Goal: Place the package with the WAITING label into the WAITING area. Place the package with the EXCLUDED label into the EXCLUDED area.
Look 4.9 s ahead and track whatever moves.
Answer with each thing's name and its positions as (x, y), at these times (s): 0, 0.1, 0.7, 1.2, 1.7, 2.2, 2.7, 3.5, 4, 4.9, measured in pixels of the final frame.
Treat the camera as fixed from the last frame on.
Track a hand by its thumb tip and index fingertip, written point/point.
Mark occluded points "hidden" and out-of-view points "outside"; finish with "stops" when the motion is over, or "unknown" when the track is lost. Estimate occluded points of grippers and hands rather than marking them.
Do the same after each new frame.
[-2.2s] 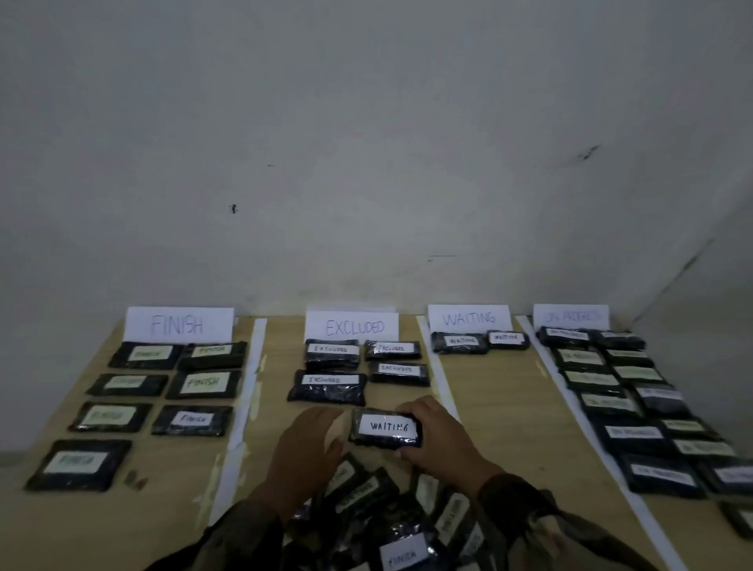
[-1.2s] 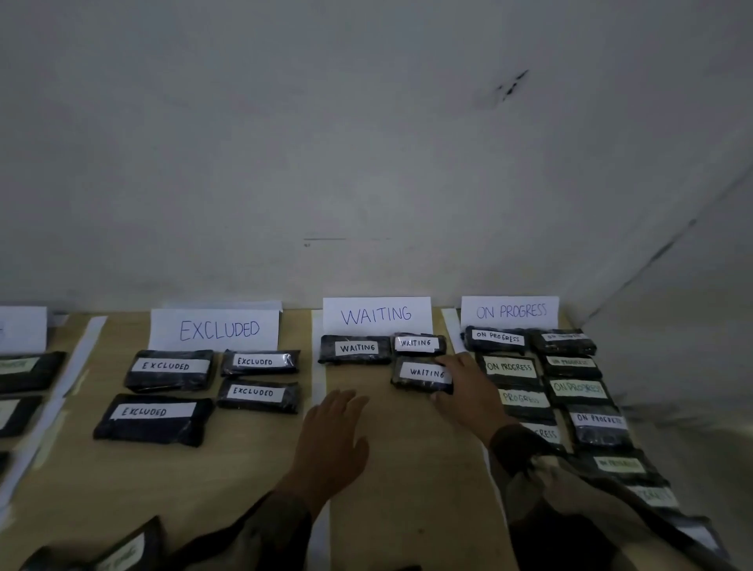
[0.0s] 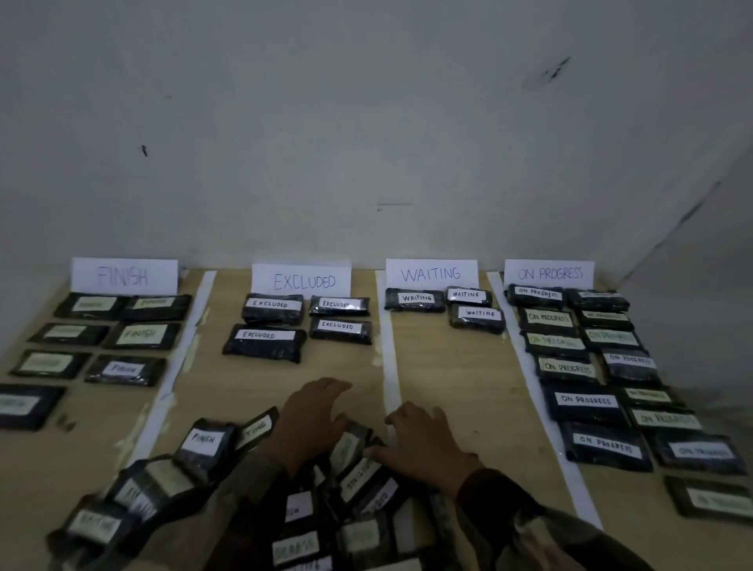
small black package with yellow WAITING label: (347, 449) (347, 449) (341, 402) (376, 395) (417, 343) (413, 323) (419, 324) stops
black package with yellow EXCLUDED label: (359, 477) (359, 477) (359, 477) (359, 477) (359, 477) (359, 477) (359, 477) (350, 436) (357, 421) (335, 357)
left hand: (351, 409)/(351, 380) (344, 423)/(349, 396) (346, 410)/(345, 398) (350, 389)/(340, 369) (392, 393)/(387, 360) (396, 378)/(392, 345) (352, 391)/(356, 357) (341, 441)/(348, 410) (333, 412)/(339, 406) (304, 399)/(307, 363)
right hand: (367, 447)/(388, 422) (362, 458)/(390, 443) (341, 429)/(363, 399) (379, 413)/(380, 376) (425, 354)/(425, 325) (428, 339)/(426, 323) (397, 373)/(396, 366) (365, 428)/(373, 410) (379, 436)/(369, 389) (344, 373)/(352, 344)

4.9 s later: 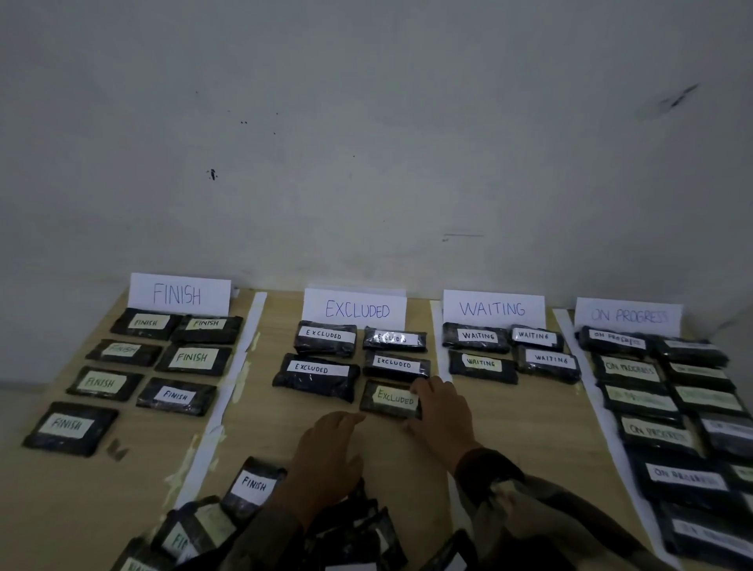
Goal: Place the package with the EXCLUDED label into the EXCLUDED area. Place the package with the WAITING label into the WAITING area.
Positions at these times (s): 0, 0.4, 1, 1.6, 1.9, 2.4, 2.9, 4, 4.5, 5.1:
black package with yellow EXCLUDED label: (393, 399) (391, 393) (385, 383) stops
black package with yellow WAITING label: (328, 500) (328, 500) (328, 500) (328, 500) (326, 502) (347, 499) (388, 482) (551, 393) stops
left hand: (363, 448)/(366, 406) (365, 448)/(369, 406) (350, 449)/(355, 410) (315, 453)/(322, 426) (306, 477)/(318, 448) (327, 488)/(328, 465) (369, 467)/(372, 459) (504, 454)/(499, 422) (497, 453)/(488, 420) (483, 503)/(485, 473)
right hand: (403, 417)/(411, 384) (400, 411)/(410, 385) (387, 404)/(398, 376) (350, 451)/(348, 433) (335, 502)/(352, 484) (360, 502)/(355, 467) (401, 518)/(393, 452) (563, 413)/(569, 391) (559, 411)/(563, 386) outside/(507, 513)

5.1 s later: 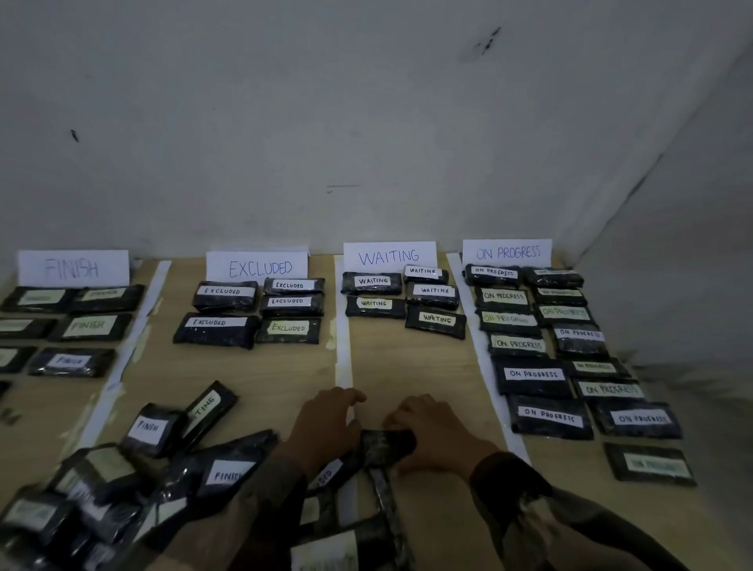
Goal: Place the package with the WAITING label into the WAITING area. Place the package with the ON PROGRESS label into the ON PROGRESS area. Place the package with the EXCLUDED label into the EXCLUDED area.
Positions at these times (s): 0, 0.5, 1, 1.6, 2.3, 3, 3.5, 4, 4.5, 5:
black package with yellow ON PROGRESS label: (387, 446) (381, 428) (364, 411) (441, 440) (547, 455) (559, 452) stops
long narrow black package with yellow EXCLUDED label: (387, 509) (387, 509) (387, 509) (387, 509) (387, 509) (387, 509) (387, 509) (390, 524) (400, 492) (389, 468)
left hand: (359, 414)/(365, 391) (360, 425)/(369, 411) (328, 409)/(339, 394) (385, 443)/(398, 400) (500, 502)/(500, 462) (505, 486)/(503, 447) (424, 495)/(422, 454) (358, 499)/(367, 471) (362, 498)/(381, 450) (359, 460)/(359, 437)
right hand: (391, 467)/(385, 421) (396, 427)/(391, 421) (384, 426)/(383, 385) (439, 468)/(452, 424) (555, 474)/(557, 435) (571, 489)/(573, 460) (465, 511)/(454, 483) (386, 552)/(389, 495) (410, 495)/(405, 488) (415, 454)/(397, 461)

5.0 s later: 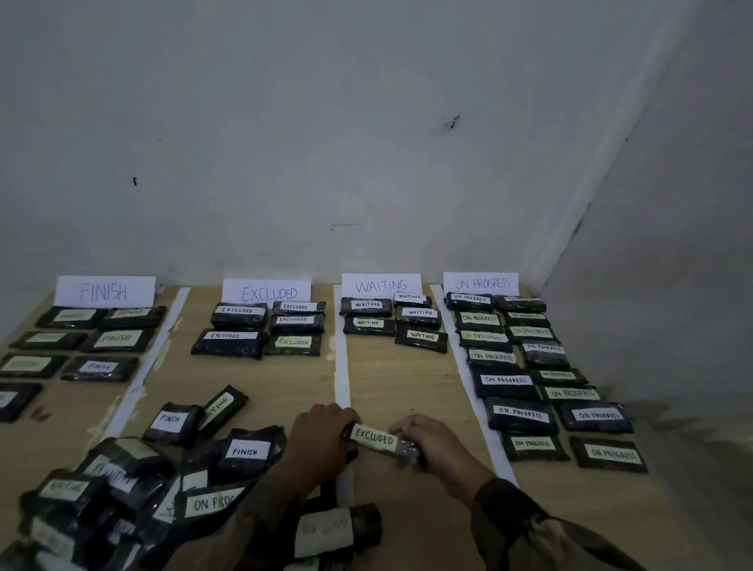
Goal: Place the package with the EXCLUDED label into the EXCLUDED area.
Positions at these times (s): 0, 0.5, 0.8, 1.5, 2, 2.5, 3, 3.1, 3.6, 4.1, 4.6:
long narrow black package with yellow EXCLUDED label: (381, 441) (321, 400) (304, 375) (298, 358) (295, 353) stops
black package with white EXCLUDED label: (325, 458) (325, 458) (325, 458) (325, 458) (325, 458) (322, 459) (319, 434) (323, 415) (307, 397) (253, 378) (218, 365)
left hand: (355, 441)/(355, 423) (289, 406)/(296, 365) (249, 402)/(250, 365) (243, 393)/(250, 370) (247, 392)/(261, 370) (286, 411)/(297, 394) (301, 419)/(314, 401) (303, 418)/(317, 400) (275, 394)/(287, 384) (210, 386)/(208, 358) (167, 396)/(172, 377)
right hand: (403, 431)/(388, 437) (337, 415)/(337, 391) (331, 381)/(328, 367) (325, 363)/(323, 350) (321, 377)/(321, 364) (335, 461)/(327, 434) (342, 430)/(332, 413) (346, 418)/(337, 400) (321, 417)/(317, 381) (264, 391)/(270, 361) (225, 375)/(238, 345)

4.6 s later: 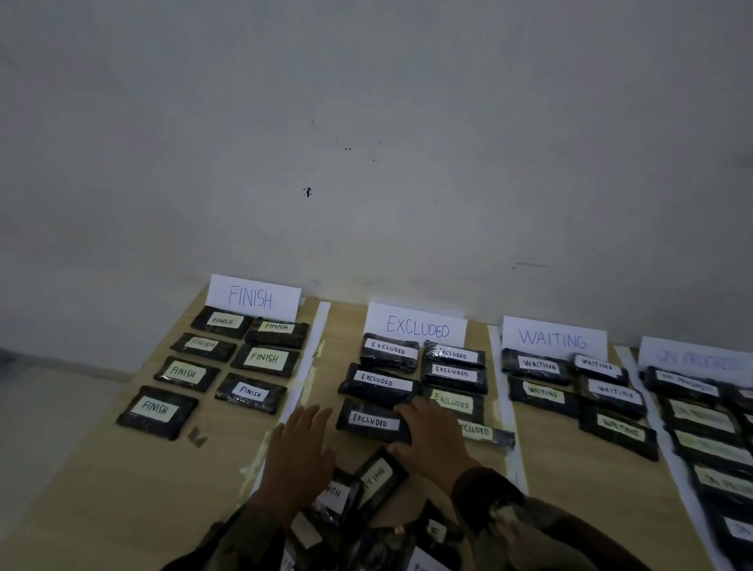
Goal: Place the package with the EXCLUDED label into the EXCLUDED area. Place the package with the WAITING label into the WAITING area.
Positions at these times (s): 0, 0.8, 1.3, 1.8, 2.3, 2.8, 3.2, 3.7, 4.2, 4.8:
wide black package with yellow WAITING label: (375, 479) (375, 479) (375, 490) (373, 498) (404, 479) (433, 478) (517, 487) (575, 452) (545, 428) (546, 426)
left hand: (327, 459)/(326, 428) (322, 445)/(322, 410) (347, 476)/(351, 448) (355, 495)/(359, 460) (368, 481)/(366, 450) (410, 468)/(405, 461) (472, 484)/(472, 440) (510, 491)/(514, 441) (517, 433)/(513, 399) (487, 477)/(490, 430)
right hand: (385, 440)/(395, 400) (375, 458)/(375, 436) (382, 498)/(378, 454) (378, 508)/(390, 472) (423, 489)/(417, 456) (438, 510)/(445, 444) (530, 521)/(539, 458) (580, 479)/(596, 430) (555, 471)/(560, 425) (536, 465)/(536, 442)

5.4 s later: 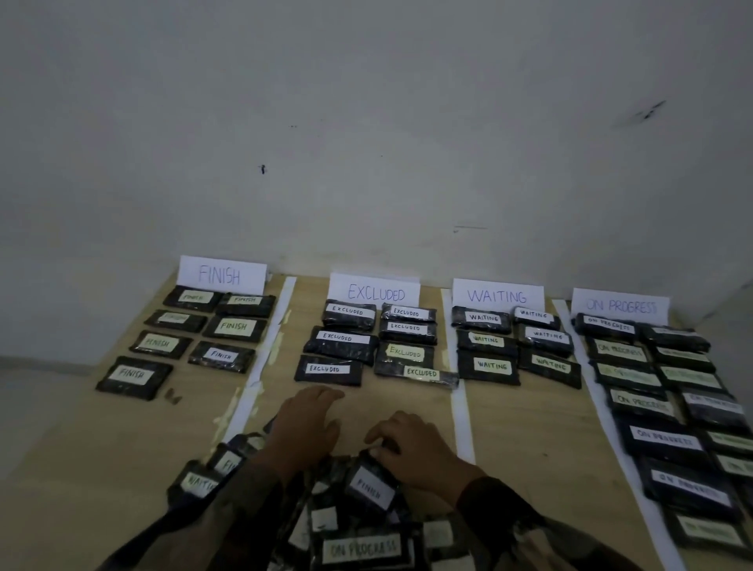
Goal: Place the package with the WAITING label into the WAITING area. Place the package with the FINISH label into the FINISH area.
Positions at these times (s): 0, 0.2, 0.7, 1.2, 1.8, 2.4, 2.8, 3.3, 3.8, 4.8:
small black package with white FINISH label: (371, 486) (369, 482) (372, 468) (313, 414) (206, 395) (183, 380) (189, 381) stops
square black package with white FINISH label: (289, 424) (289, 424) (289, 424) (289, 424) (289, 424) (289, 424) (289, 424) (290, 426) (292, 412) (126, 424)
left hand: (339, 421)/(343, 392) (341, 430)/(346, 408) (347, 439)/(352, 415) (256, 438)/(262, 419) (169, 441)/(170, 408) (153, 441)/(152, 408) (203, 419)/(205, 397) (273, 413)/(275, 387) (277, 400)/(274, 384) (80, 456)/(81, 418)
right hand: (370, 448)/(366, 438) (359, 509)/(362, 448) (364, 488)/(368, 436) (302, 432)/(307, 382) (197, 405)/(207, 365) (178, 389)/(189, 368) (261, 380)/(259, 370) (287, 446)/(299, 405) (294, 426)/(287, 385) (114, 444)/(134, 391)

